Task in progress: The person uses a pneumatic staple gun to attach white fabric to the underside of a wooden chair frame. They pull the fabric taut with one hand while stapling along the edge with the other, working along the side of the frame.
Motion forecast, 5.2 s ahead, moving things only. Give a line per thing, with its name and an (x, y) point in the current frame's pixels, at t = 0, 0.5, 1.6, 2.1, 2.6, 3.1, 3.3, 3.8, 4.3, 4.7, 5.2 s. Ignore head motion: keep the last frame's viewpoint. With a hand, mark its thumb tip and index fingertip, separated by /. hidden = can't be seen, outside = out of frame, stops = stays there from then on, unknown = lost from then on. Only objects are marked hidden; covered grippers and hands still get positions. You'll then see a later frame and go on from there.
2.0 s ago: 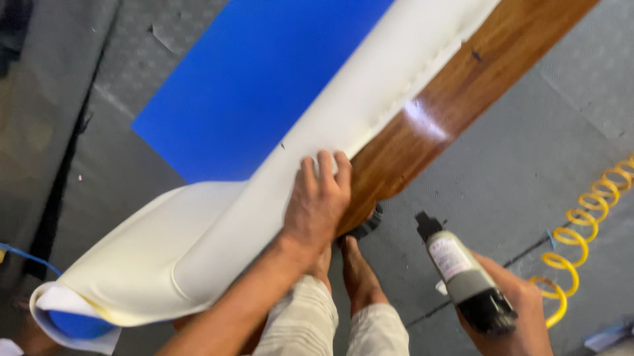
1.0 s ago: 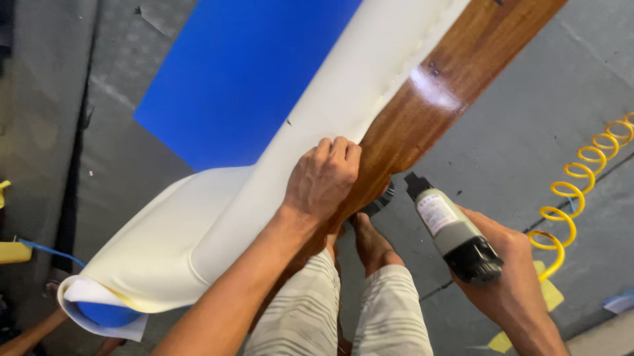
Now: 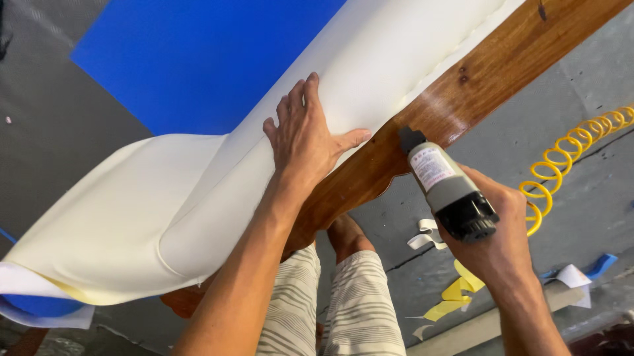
pneumatic staple gun: (448, 186) (439, 171) (451, 147) (440, 163) (444, 162) (439, 168) (431, 174) (425, 172) (444, 208) (454, 241) (450, 270)
white upholstery fabric: (277, 153) (275, 152) (270, 161) (266, 160) (263, 163) (263, 162) (262, 163) (264, 162) (263, 171) (259, 186) (254, 203)
left hand: (369, 138)/(312, 76) (371, 142)/(315, 80) (374, 140)/(316, 81) (374, 136)/(317, 80) (372, 140)/(317, 80) (374, 141)/(317, 79) (375, 143)/(317, 80) (374, 143)/(316, 78) (348, 171)/(344, 118) (323, 160)/(332, 154) (335, 168)/(338, 155)
right hand: (437, 205)/(442, 167) (429, 188)/(435, 151) (438, 172)/(457, 166) (430, 191)/(444, 178) (430, 189)/(441, 179) (429, 195)/(442, 182) (422, 199)/(434, 187) (414, 197)/(421, 186) (430, 231)/(436, 197) (443, 259)/(448, 227) (446, 288)/(448, 251)

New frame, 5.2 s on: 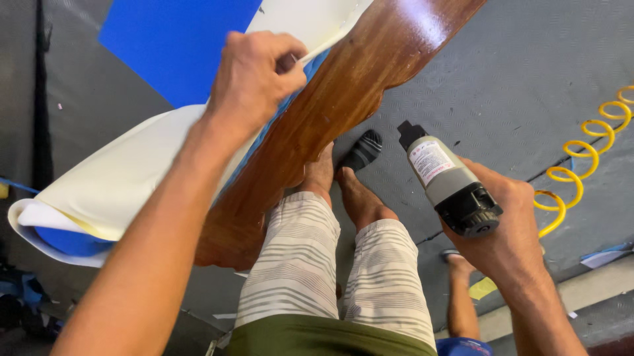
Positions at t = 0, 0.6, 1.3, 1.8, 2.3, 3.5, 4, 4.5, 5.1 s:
pneumatic staple gun: (447, 180) (423, 154) (390, 121) (379, 86) (378, 79) (357, 94) (345, 113) (326, 110) (375, 154)
white upholstery fabric: (223, 114) (237, 86) (217, 98) (215, 102) (210, 102) (202, 106) (196, 109) (194, 109) (186, 109)
left hand: (303, 68)/(306, 53) outside (319, 89)/(260, 18) (325, 83)/(260, 18) (318, 82)/(255, 20) (311, 84)/(248, 21) (308, 99)/(242, 20) (301, 93)/(238, 21) (295, 121)/(225, 41)
right hand: (443, 201)/(444, 158) (421, 181)/(421, 131) (384, 143)/(385, 103) (372, 115)/(380, 91) (369, 110)/(384, 101) (340, 120)/(358, 109) (339, 141)/(352, 129) (317, 137)/(328, 123) (373, 183)/(376, 141)

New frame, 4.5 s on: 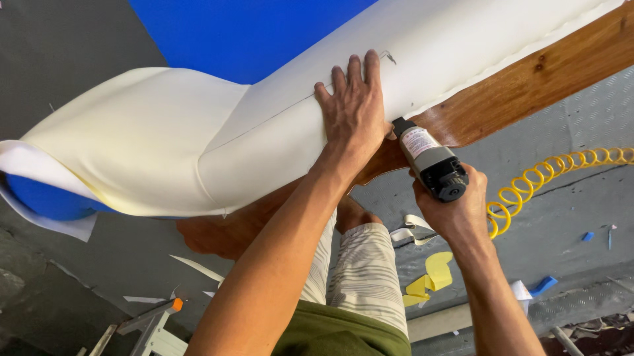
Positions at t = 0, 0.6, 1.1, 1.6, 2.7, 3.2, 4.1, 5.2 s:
pneumatic staple gun: (430, 159) (458, 206) (497, 252) (490, 254) (438, 255) (417, 239) (407, 250) (423, 231)
white upholstery fabric: (305, 116) (305, 116) (329, 140) (336, 153) (304, 143) (319, 122) (337, 113) (341, 103)
left hand: (390, 129)/(369, 52) (377, 151)/(360, 69) (327, 165)/(334, 137) (335, 162)/(344, 147) (357, 173)/(342, 154) (337, 154)/(343, 147) (333, 168)/(337, 155) (372, 142)/(352, 66)
right hand: (416, 178)/(425, 169) (451, 228)/(461, 196) (496, 266)/(497, 236) (486, 265)/(490, 245) (423, 266)/(437, 242) (418, 243)/(428, 219) (406, 260)/(418, 228) (412, 246)/(434, 205)

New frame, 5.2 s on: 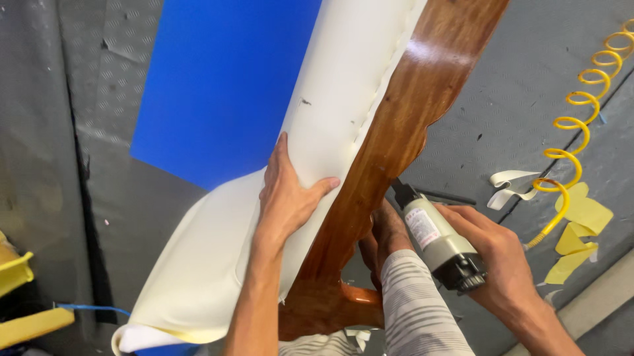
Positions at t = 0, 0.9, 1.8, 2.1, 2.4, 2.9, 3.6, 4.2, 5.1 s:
pneumatic staple gun: (438, 238) (385, 215) (398, 197) (399, 193) (399, 191) (406, 232) (402, 262) (401, 258) (378, 237)
white upholstery fabric: (282, 173) (279, 184) (279, 184) (279, 183) (279, 183) (269, 188) (270, 220) (273, 225) (277, 209)
left hand: (337, 182)/(278, 133) (347, 185)/(285, 136) (349, 183)/(288, 135) (350, 183)/(289, 137) (349, 184)/(288, 135) (346, 213)/(287, 155) (315, 225)/(317, 215) (321, 233)/(319, 220) (337, 224)/(331, 227)
right hand: (437, 260)/(431, 206) (387, 234)/(374, 190) (404, 217)/(385, 174) (406, 213)/(391, 174) (405, 212)/(389, 174) (406, 249)/(390, 206) (396, 280)/(389, 233) (397, 275)/(388, 230) (377, 255)/(366, 217)

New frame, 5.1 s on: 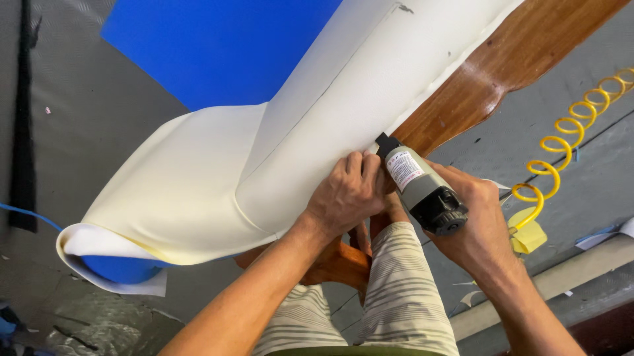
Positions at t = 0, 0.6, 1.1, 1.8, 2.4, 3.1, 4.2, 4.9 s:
pneumatic staple gun: (421, 186) (421, 187) (434, 181) (436, 177) (425, 189) (424, 189) (432, 230) (441, 215)
white upholstery fabric: (302, 133) (302, 133) (301, 132) (303, 132) (302, 133) (301, 132) (289, 160) (287, 148)
left hand: (364, 168)/(356, 169) (366, 167)/(360, 165) (370, 167)/(361, 173) (373, 167)/(362, 175) (372, 163)/(363, 166) (372, 164)/(362, 169) (345, 174)/(345, 174) (352, 154)/(314, 88)
right hand: (413, 204)/(414, 162) (419, 205)/(415, 161) (432, 200)/(428, 157) (434, 196)/(433, 157) (427, 211)/(423, 166) (421, 206)/(415, 162) (420, 240)/(423, 200) (436, 227)/(433, 190)

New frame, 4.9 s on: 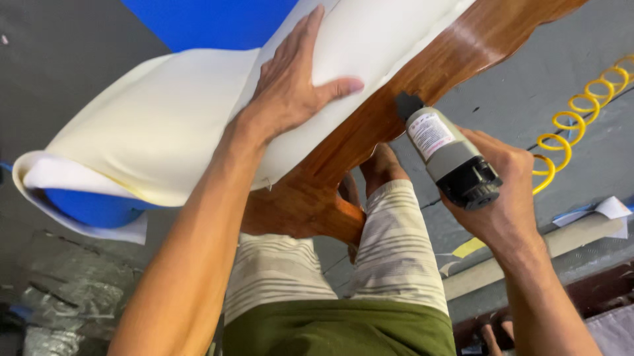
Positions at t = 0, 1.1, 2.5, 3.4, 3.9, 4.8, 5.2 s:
pneumatic staple gun: (448, 153) (417, 138) (403, 145) (409, 172) (386, 165) (388, 162) (388, 158)
white upholstery fabric: (282, 79) (276, 89) (272, 92) (273, 86) (277, 84) (271, 95) (272, 95)
left hand: (354, 89)/(317, 9) (360, 109)/(319, 13) (358, 113)/(318, 15) (315, 148)/(316, 133) (321, 152)/(323, 143) (320, 147)/(321, 145) (322, 146)/(321, 149)
right hand: (441, 166)/(442, 125) (409, 158)/(412, 121) (395, 167)/(406, 151) (399, 191)/(402, 145) (387, 189)/(382, 140) (380, 175)/(383, 145) (378, 178)/(387, 156)

